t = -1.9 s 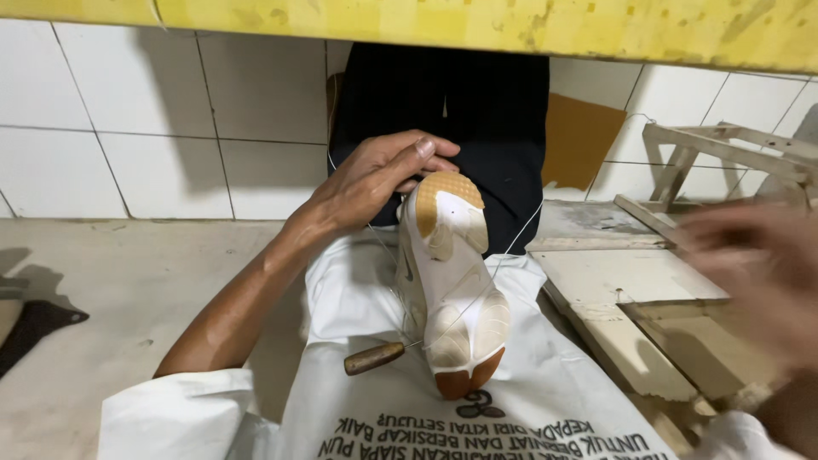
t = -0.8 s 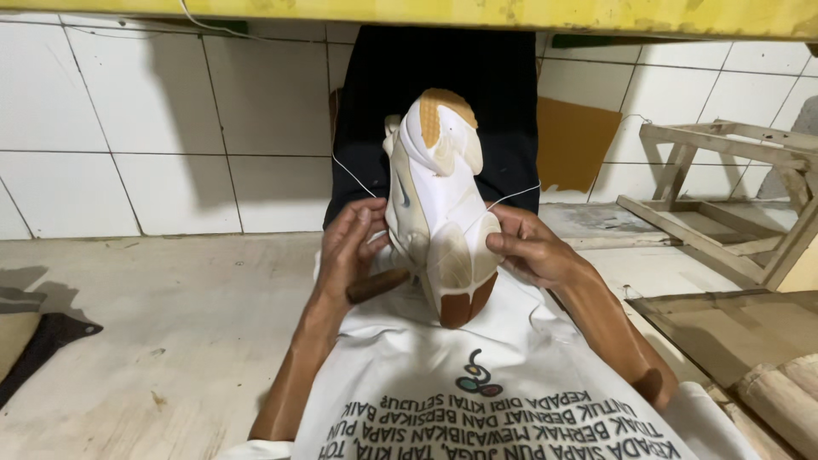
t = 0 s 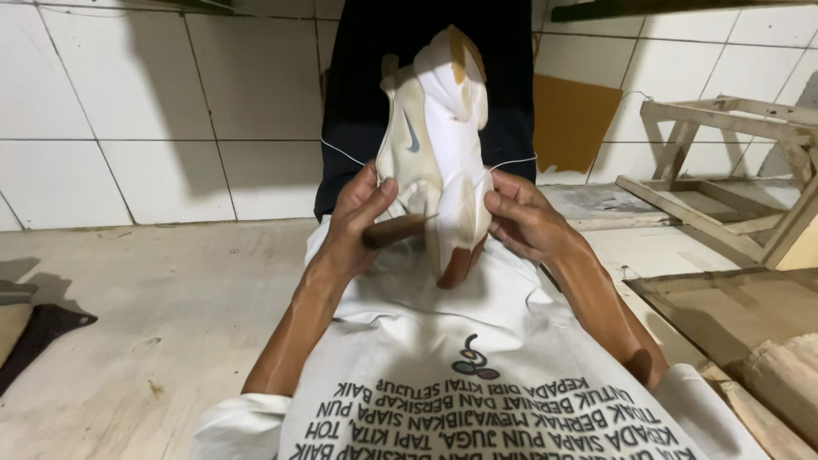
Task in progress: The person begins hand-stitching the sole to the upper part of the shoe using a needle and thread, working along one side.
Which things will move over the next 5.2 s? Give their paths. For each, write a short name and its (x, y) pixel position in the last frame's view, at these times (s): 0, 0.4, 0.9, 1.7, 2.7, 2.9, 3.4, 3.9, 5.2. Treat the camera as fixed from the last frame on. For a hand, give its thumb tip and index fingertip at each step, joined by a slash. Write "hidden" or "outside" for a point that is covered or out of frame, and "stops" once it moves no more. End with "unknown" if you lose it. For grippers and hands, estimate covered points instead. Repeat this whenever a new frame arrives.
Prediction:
white and beige sneaker: (436, 156) (463, 156) (478, 166) (515, 167) (523, 167) (520, 164) (516, 168) (517, 169) (528, 179)
wooden-handled stitching awl: (395, 231) (445, 263) (473, 240) (582, 231) (598, 229) (601, 228) (581, 233) (583, 235) hidden
white stitching thread: (507, 162) (523, 182) (379, 168) (454, 190) (386, 157) (383, 155) (383, 157) (383, 155) (388, 159)
left hand: (392, 182)/(405, 168) (432, 193)/(445, 176) (452, 198)/(461, 183) (446, 202)/(444, 191) (491, 180)/(484, 191) (496, 204)/(514, 210) (508, 218)/(505, 211) (513, 224)/(516, 213) (522, 229)/(522, 230)
right hand: (489, 203)/(466, 182) (506, 213)/(499, 181) (568, 216)/(571, 192) (564, 241)/(573, 229) (571, 249)/(571, 223) (575, 247)/(571, 224) (554, 241)/(564, 239) (558, 243)/(562, 234) (563, 250)/(555, 202)

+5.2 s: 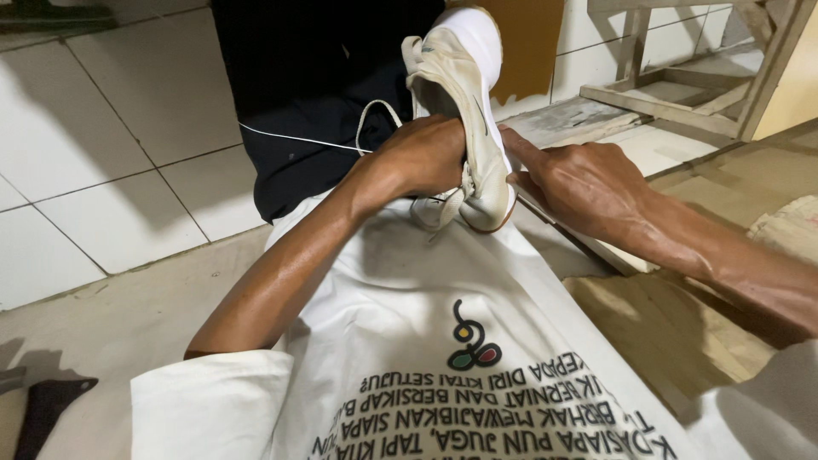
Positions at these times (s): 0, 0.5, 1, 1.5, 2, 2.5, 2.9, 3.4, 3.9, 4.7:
white and beige sneaker: (469, 121) (451, 116) (449, 122) (340, 148) (298, 152) (298, 142) (300, 120) (322, 116) (327, 108) (337, 106)
wooden-handled stitching awl: hidden (539, 174) (526, 184) (458, 198) (416, 187) (417, 181) (407, 165) (422, 169) (429, 166) (472, 149)
white stitching thread: (313, 141) (411, 155) (306, 160) (481, 148) (468, 151) (389, 174) (383, 160) (268, 170) (398, 162) (425, 152)
left hand: (477, 177)/(478, 177) (432, 170)/(427, 167) (431, 171)/(426, 161) (384, 212)/(370, 204) (339, 198)/(329, 201) (342, 185)/(335, 187) (352, 179)/(337, 168) (208, 126)/(228, 144) (370, 176)/(323, 181) (378, 166)/(314, 167)
right hand: (524, 188)/(504, 139) (515, 186)/(497, 148) (500, 202)/(486, 155) (435, 235)/(419, 182) (396, 220)/(378, 170) (399, 203)/(380, 131) (396, 204)/(364, 123) (411, 194)/(383, 146) (410, 181)/(389, 163) (462, 172)/(451, 144)

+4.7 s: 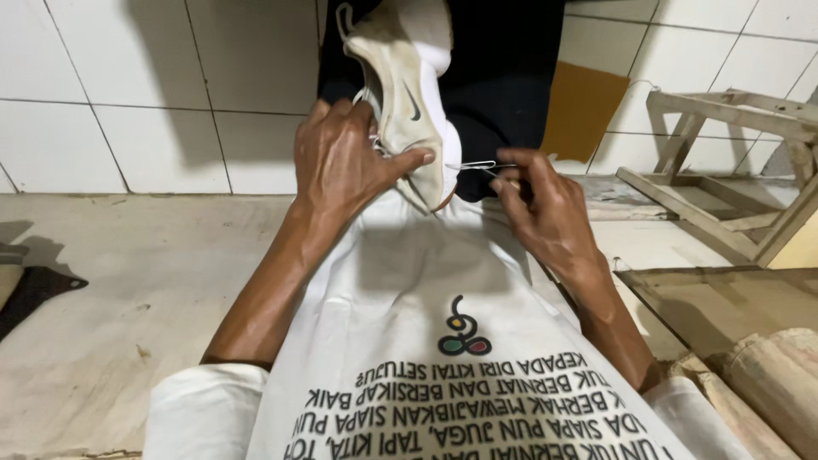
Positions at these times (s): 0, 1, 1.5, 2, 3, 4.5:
white and beige sneaker: (412, 100) (406, 104) (402, 110) (402, 108) (424, 112) (375, 133)
wooden-handled stitching awl: (518, 175) (498, 186) hidden hidden (505, 185) (554, 173)
white stitching thread: (474, 165) (458, 172) (518, 170) (555, 160) (475, 177) (479, 185)
left hand: (429, 163)/(371, 147) (428, 168)/(369, 153) (421, 170)/(363, 159) (375, 165)/(370, 167) (332, 104)/(312, 102) (327, 143)/(399, 156)
right hand: (501, 193)/(500, 165) (469, 193)/(468, 183) (651, 180)/(649, 181) (768, 164)/(774, 156) (474, 198)/(481, 165) (520, 187)/(527, 165)

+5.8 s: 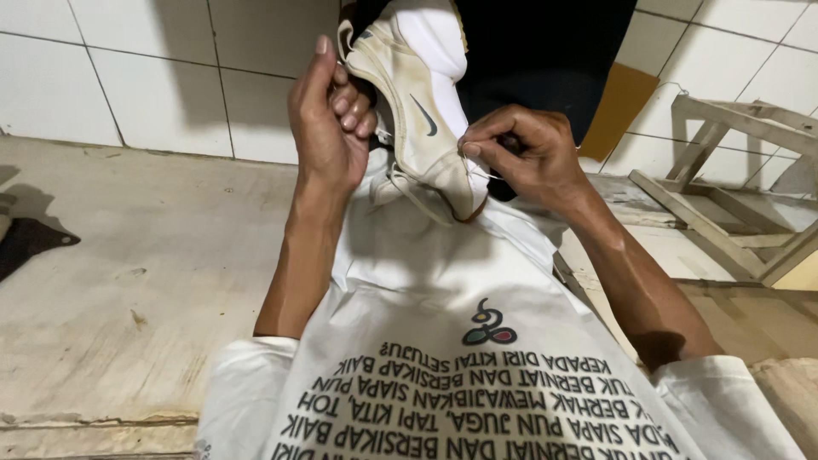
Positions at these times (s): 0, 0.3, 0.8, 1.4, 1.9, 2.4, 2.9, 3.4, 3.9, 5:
white and beige sneaker: (422, 112) (425, 105) (420, 112) (426, 110) (444, 80) (429, 84) (439, 88) (442, 90) (444, 94) (445, 101)
wooden-handled stitching awl: (510, 142) (511, 134) (504, 144) (513, 142) (537, 141) (589, 155) (516, 167) (517, 168) (525, 164) (481, 147)
white stitching thread: (477, 169) (344, 85) (359, 104) (357, 115) (485, 144) (515, 150) (488, 162) (489, 161) (489, 159) (367, 95)
left hand: (325, 50)/(338, 88) (269, 1)/(277, 37) (312, 6)/(310, 32) (279, 85)/(252, 71) (449, 145)/(443, 115) (445, 155)/(439, 146) (459, 145)/(434, 165) (456, 145)/(428, 167) (456, 150)/(423, 170) (456, 154)/(418, 180)
right hand: (463, 153)/(473, 152) (467, 146)/(474, 142) (462, 151)/(464, 148) (475, 148)/(477, 146) (490, 144)/(496, 133) (577, 172)/(578, 136) (505, 178)/(489, 158) (508, 176)/(491, 159) (510, 179)/(497, 162) (493, 170)/(504, 172)

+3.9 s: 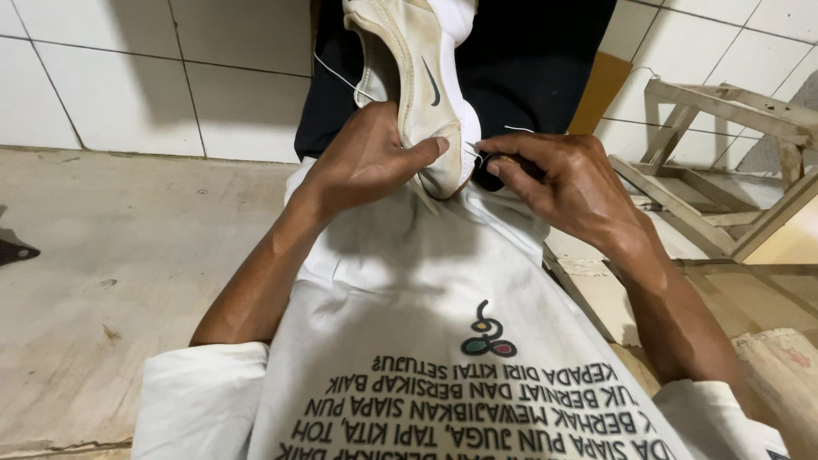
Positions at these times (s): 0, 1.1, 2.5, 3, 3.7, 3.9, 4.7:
white and beige sneaker: (426, 87) (427, 94) (409, 82) (423, 75) (418, 75) (414, 81) (424, 77)
wooden-handled stitching awl: (514, 160) (466, 142) hidden (485, 152) (493, 148) (487, 150) (495, 144)
white stitching thread: (476, 155) (341, 89) (331, 82) (326, 72) (362, 122) (352, 116) (316, 94)
left hand: (441, 147)/(406, 170) (441, 151)/(401, 179) (431, 149)/(388, 179) (422, 185)/(390, 144) (362, 94)/(373, 106) (391, 118)/(393, 122) (402, 151)/(386, 161)
right hand: (498, 175)/(484, 158) (479, 165)/(490, 167) (458, 167)/(465, 158) (471, 162)/(472, 152) (470, 158)/(473, 146) (465, 162)/(468, 150) (474, 155)/(470, 143)

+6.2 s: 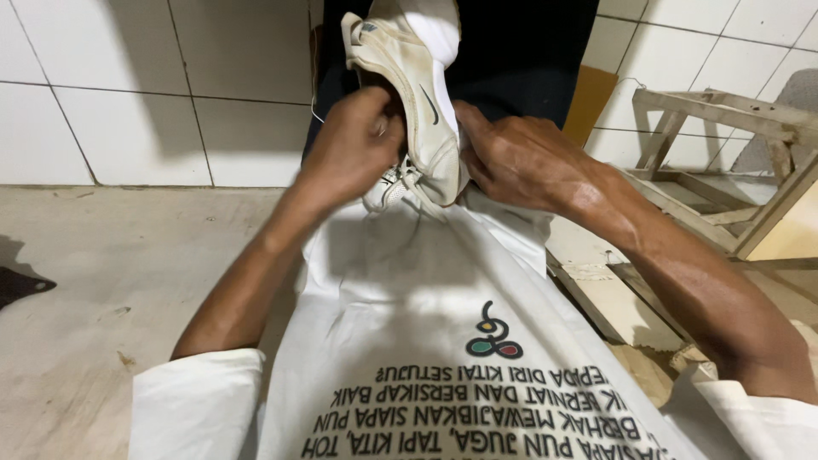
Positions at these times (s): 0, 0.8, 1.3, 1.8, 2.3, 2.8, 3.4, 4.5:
wooden-handled stitching awl: hidden hidden hidden hidden hidden hidden (490, 148) (483, 167)
white stitching thread: (316, 115) (379, 128) (318, 126) (321, 126) (319, 123) (324, 122) (382, 147) (526, 141)
left hand: (400, 132)/(401, 137) (372, 131)/(378, 135) (415, 166)/(406, 171) (424, 161)/(398, 168) (412, 169)/(398, 179) (416, 162)/(409, 168) (406, 156)/(403, 160) (453, 134)/(404, 161)
right hand: (467, 165)/(454, 116) (473, 169)/(450, 112) (473, 171)/(448, 111) (476, 169)/(451, 108) (474, 167)/(449, 110) (475, 157)/(457, 107) (468, 164)/(472, 121) (463, 173)/(460, 125)

